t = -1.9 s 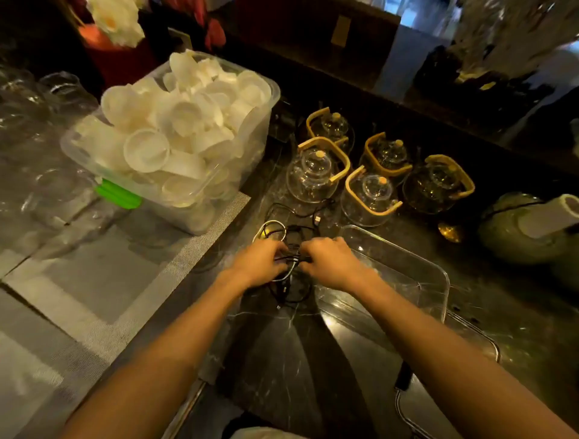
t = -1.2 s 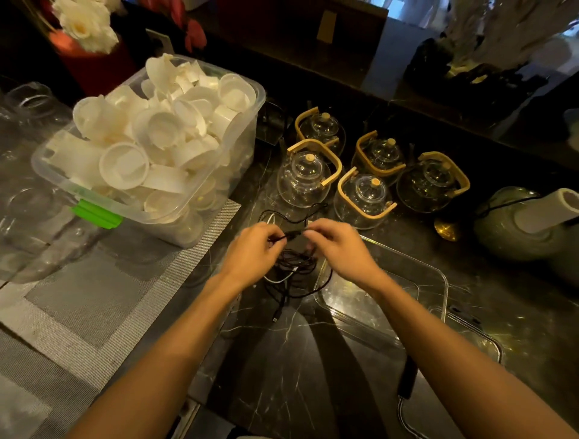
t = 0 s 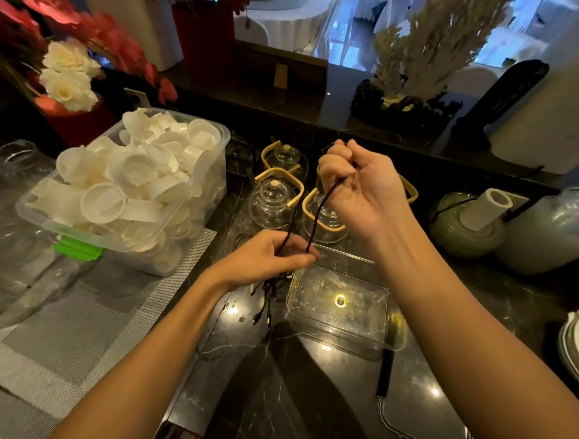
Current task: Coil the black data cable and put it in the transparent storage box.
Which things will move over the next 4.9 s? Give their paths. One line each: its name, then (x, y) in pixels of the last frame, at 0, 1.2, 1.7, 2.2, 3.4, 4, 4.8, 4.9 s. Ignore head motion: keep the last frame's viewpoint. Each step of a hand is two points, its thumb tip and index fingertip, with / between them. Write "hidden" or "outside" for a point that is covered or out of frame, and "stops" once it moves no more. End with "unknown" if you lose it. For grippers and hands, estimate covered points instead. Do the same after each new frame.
black data cable: (318, 204) (366, 224) (388, 293) (360, 318) (330, 271) (341, 259) (332, 221) (324, 215)
left hand: (310, 248)/(317, 250) (331, 220)/(343, 237) (373, 277)/(366, 256) (391, 254)/(401, 234) (347, 204)/(365, 209) (356, 164)/(396, 184) (334, 119)/(379, 127) (324, 114)/(370, 123)
right hand: (348, 139)/(340, 143) (406, 233)/(401, 236) (419, 234)/(394, 245) (380, 245)/(353, 251) (329, 281)/(334, 304) (334, 265)/(335, 306) (322, 250)/(327, 263) (318, 250)/(320, 261)

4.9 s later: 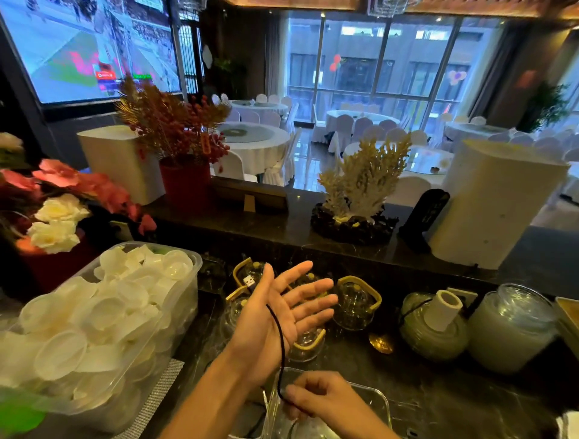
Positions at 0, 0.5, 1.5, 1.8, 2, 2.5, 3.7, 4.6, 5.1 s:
black data cable: (282, 353) (250, 344) (235, 375) (233, 378) (233, 377) (237, 379) (237, 378) (314, 405) (320, 355)
left hand: (272, 266)/(312, 267) (227, 252)/(268, 251) (214, 287)/(252, 285) (208, 289)/(246, 286) (206, 290)/(243, 287) (210, 293)/(246, 290) (215, 286)/(251, 284) (346, 314)/(375, 372) (318, 302)/(343, 319)
right hand: (282, 389)/(285, 402) (263, 369)/(260, 370) (297, 211)/(298, 218) (285, 243)/(299, 239) (280, 258)/(296, 250) (287, 258)/(292, 255) (287, 268)/(288, 273) (329, 325)/(327, 349) (327, 317)/(325, 340)

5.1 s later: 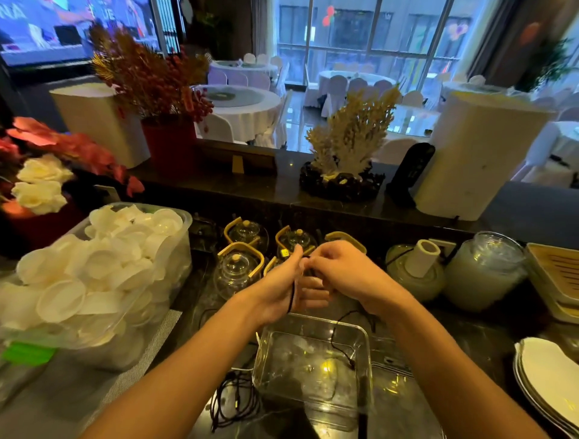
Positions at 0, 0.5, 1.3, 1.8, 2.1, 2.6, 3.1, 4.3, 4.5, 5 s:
black data cable: (303, 290) (309, 286) (306, 312) (304, 290) (324, 322) (310, 326) (322, 312) (320, 311) (331, 308) (340, 313)
left hand: (302, 245)/(325, 261) (308, 228)/(347, 234) (324, 267)/(345, 293) (304, 239)/(318, 243) (332, 260)/(315, 282) (334, 285)/(322, 304) (328, 275)/(319, 296) (325, 287)/(334, 293) (325, 279)/(326, 287) (331, 282)/(317, 297)
right hand: (308, 255)/(306, 274) (316, 306)/(337, 342) (321, 263)/(318, 269) (314, 308)/(305, 336) (330, 295)/(312, 308) (323, 316)/(321, 321) (331, 307)/(332, 318) (330, 326)/(330, 321) (330, 340)/(325, 347) (372, 334)/(358, 325)

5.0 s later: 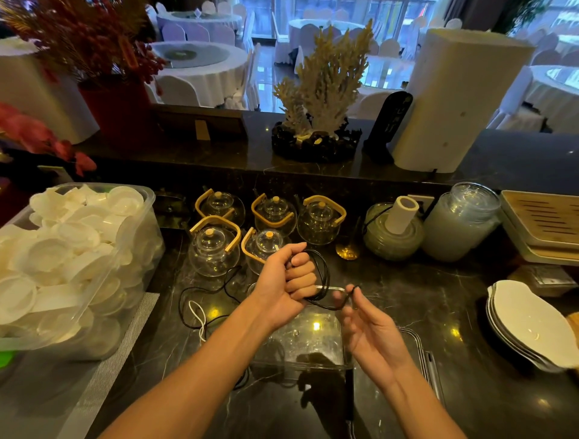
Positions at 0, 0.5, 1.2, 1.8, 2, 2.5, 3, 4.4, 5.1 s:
black data cable: (318, 281) (316, 293) (320, 294) (320, 298) (320, 299) (313, 303) (316, 303) (286, 330) (277, 327)
white data cable: (199, 319) (199, 319) (199, 319) (199, 319) (199, 319) (199, 319) (199, 319) (199, 319) (203, 331)
left hand: (308, 249)/(294, 267) (320, 258)/(315, 278) (316, 267)/(317, 282) (328, 267)/(324, 287) (326, 266)/(321, 288) (315, 271)/(319, 292) (312, 273)/(311, 295) (267, 317)/(270, 312) (222, 356)/(226, 345)
right hand: (351, 298)/(338, 290) (323, 295)/(310, 301) (323, 282)/(324, 274) (333, 287)/(326, 288) (325, 294)/(314, 297) (326, 289)/(323, 284) (313, 294)/(316, 289) (284, 315)/(288, 313) (272, 298)/(273, 298)

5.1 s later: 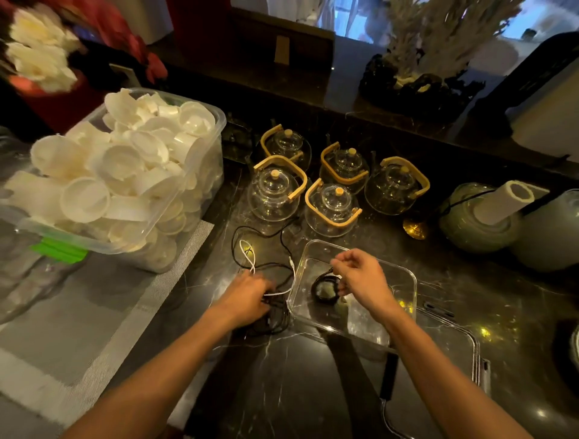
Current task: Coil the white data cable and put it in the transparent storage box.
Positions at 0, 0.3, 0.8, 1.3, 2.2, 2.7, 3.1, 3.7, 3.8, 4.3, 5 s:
white data cable: (259, 276) (263, 285) (291, 270) (392, 298) (376, 254) (367, 285) (373, 285) (388, 281) (399, 295) (384, 296) (394, 290)
left hand: (269, 302)/(273, 292) (266, 287)/(268, 287) (293, 283)/(299, 270) (354, 282)/(366, 293) (365, 160)/(404, 163) (389, 240)/(412, 265) (372, 251)/(397, 285) (395, 238)/(400, 259) (408, 258)/(402, 281) (387, 279)/(382, 312) (386, 254)/(374, 275)
right hand: (334, 262)/(335, 262) (312, 256)/(310, 268) (306, 225)/(283, 245) (396, 208)/(388, 224) (370, 298)/(379, 324) (392, 259)/(403, 271) (393, 244)/(387, 263) (380, 306)/(390, 323) (387, 298)/(392, 312) (390, 294)/(388, 303) (380, 306)/(373, 302)

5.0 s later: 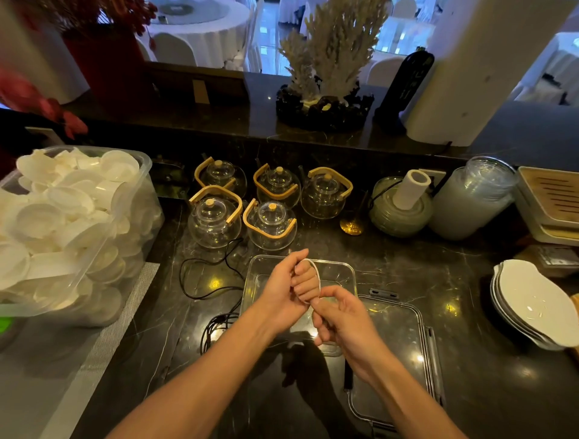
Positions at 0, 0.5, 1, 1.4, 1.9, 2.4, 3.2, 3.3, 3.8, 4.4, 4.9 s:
white data cable: (313, 281) (309, 280) (311, 281) (324, 282) (315, 288) (313, 292) (318, 282) (324, 284) (313, 281) (310, 286) (311, 293)
left hand: (310, 252)/(299, 273) (308, 252)/(306, 274) (305, 248)/(306, 266) (321, 252)/(318, 274) (311, 259)/(316, 283) (309, 266)/(314, 287) (306, 262)/(307, 285) (317, 263)/(314, 288) (312, 260)/(310, 275) (309, 266)/(310, 282) (315, 278)/(318, 294)
right hand: (312, 299)/(308, 298) (309, 300)/(305, 311) (302, 310)/(301, 333) (326, 291)/(319, 289) (315, 293)/(309, 292) (315, 286)/(317, 278) (347, 265)/(343, 260) (342, 270)/(338, 269) (316, 283)/(303, 283) (314, 291)/(320, 274) (318, 289)/(317, 286)

